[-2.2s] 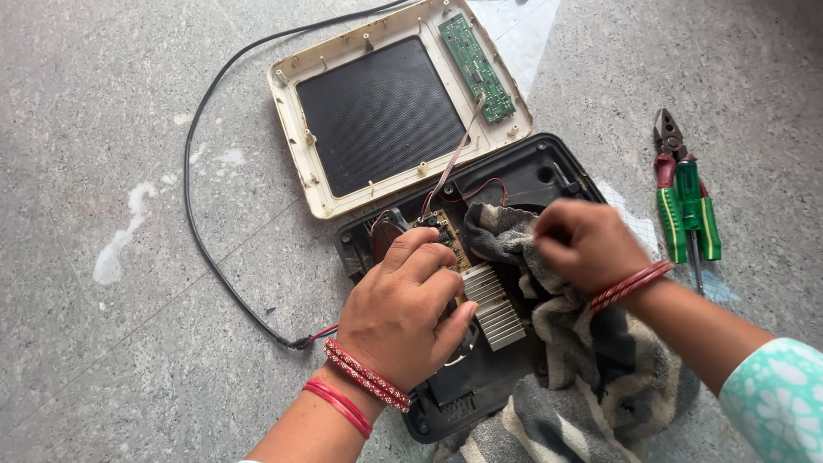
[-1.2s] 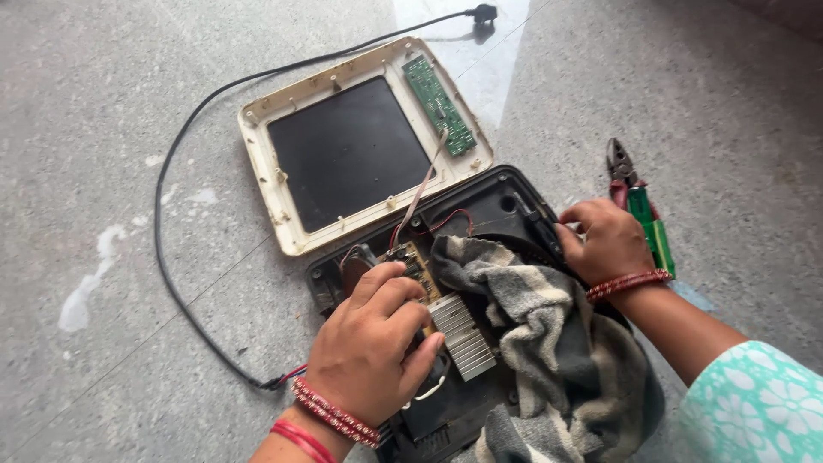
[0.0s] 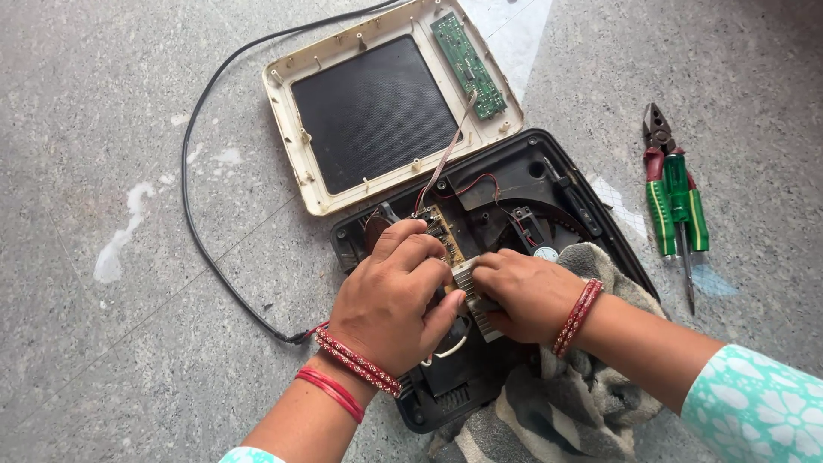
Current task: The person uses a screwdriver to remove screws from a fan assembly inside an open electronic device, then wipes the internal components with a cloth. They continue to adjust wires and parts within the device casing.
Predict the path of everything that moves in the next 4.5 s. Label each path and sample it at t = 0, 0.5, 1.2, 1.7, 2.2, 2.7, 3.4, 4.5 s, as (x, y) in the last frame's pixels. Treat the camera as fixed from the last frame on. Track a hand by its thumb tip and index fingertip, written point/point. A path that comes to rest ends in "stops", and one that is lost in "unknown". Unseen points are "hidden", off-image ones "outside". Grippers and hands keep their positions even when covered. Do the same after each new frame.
grey and white striped cloth: (579, 373) (573, 382) (570, 388) (571, 383) (572, 382) (572, 379) (580, 376) (565, 385)
right hand: (490, 314)/(480, 286) (496, 306)/(489, 296) (479, 317)/(472, 303) (492, 310)/(481, 298) (496, 305)/(480, 290) (494, 314)/(483, 293) (519, 294)/(517, 276) (481, 311)/(480, 301)

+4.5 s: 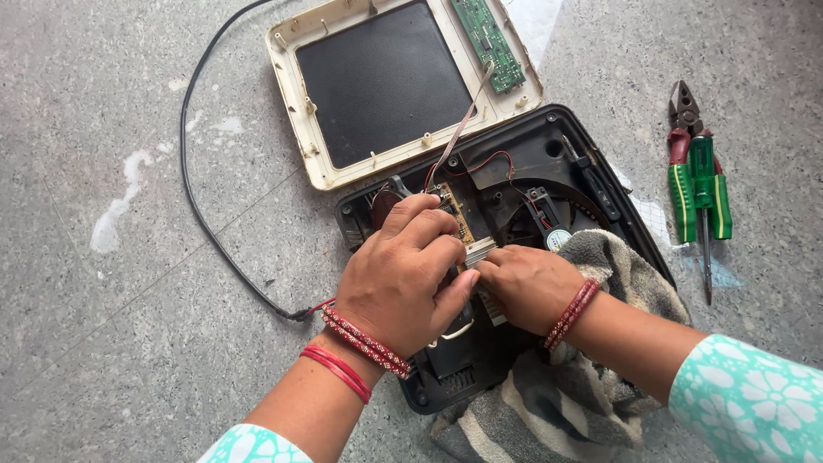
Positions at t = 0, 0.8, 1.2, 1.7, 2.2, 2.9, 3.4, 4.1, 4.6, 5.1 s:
grey and white striped cloth: (579, 370) (581, 372) (580, 374) (583, 374) (582, 373) (593, 369) (617, 358) (620, 322) stops
right hand: (490, 291)/(489, 280) (486, 282)/(482, 274) (489, 295)/(487, 286) (510, 287)/(502, 275) (512, 283)/(503, 272) (537, 267)/(526, 256) (565, 243)/(571, 233) (634, 209)/(633, 195) (629, 191)/(623, 185) (625, 176)/(626, 174)

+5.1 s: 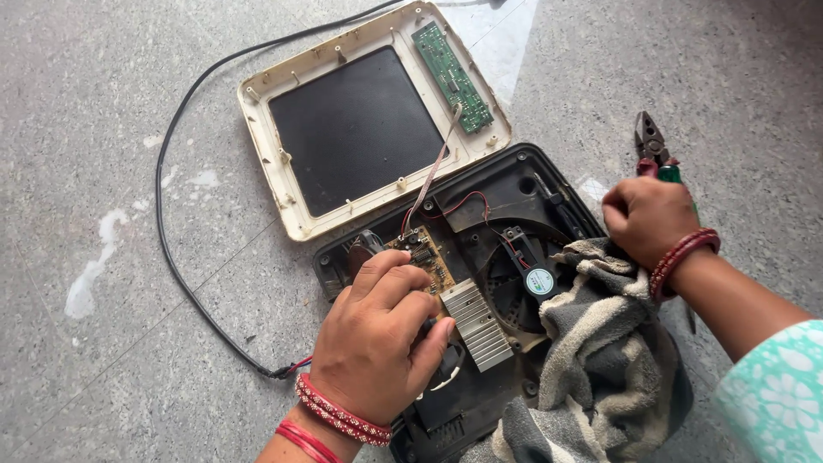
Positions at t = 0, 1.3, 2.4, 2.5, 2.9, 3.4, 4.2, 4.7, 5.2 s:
right hand: (603, 208)/(604, 206) (505, 309)/(499, 299) (506, 311)/(500, 303) (505, 310)/(498, 304) (503, 310)/(497, 301) (497, 297)/(493, 289) (494, 301)/(493, 295) (507, 288)/(506, 282) (538, 268)/(536, 262)

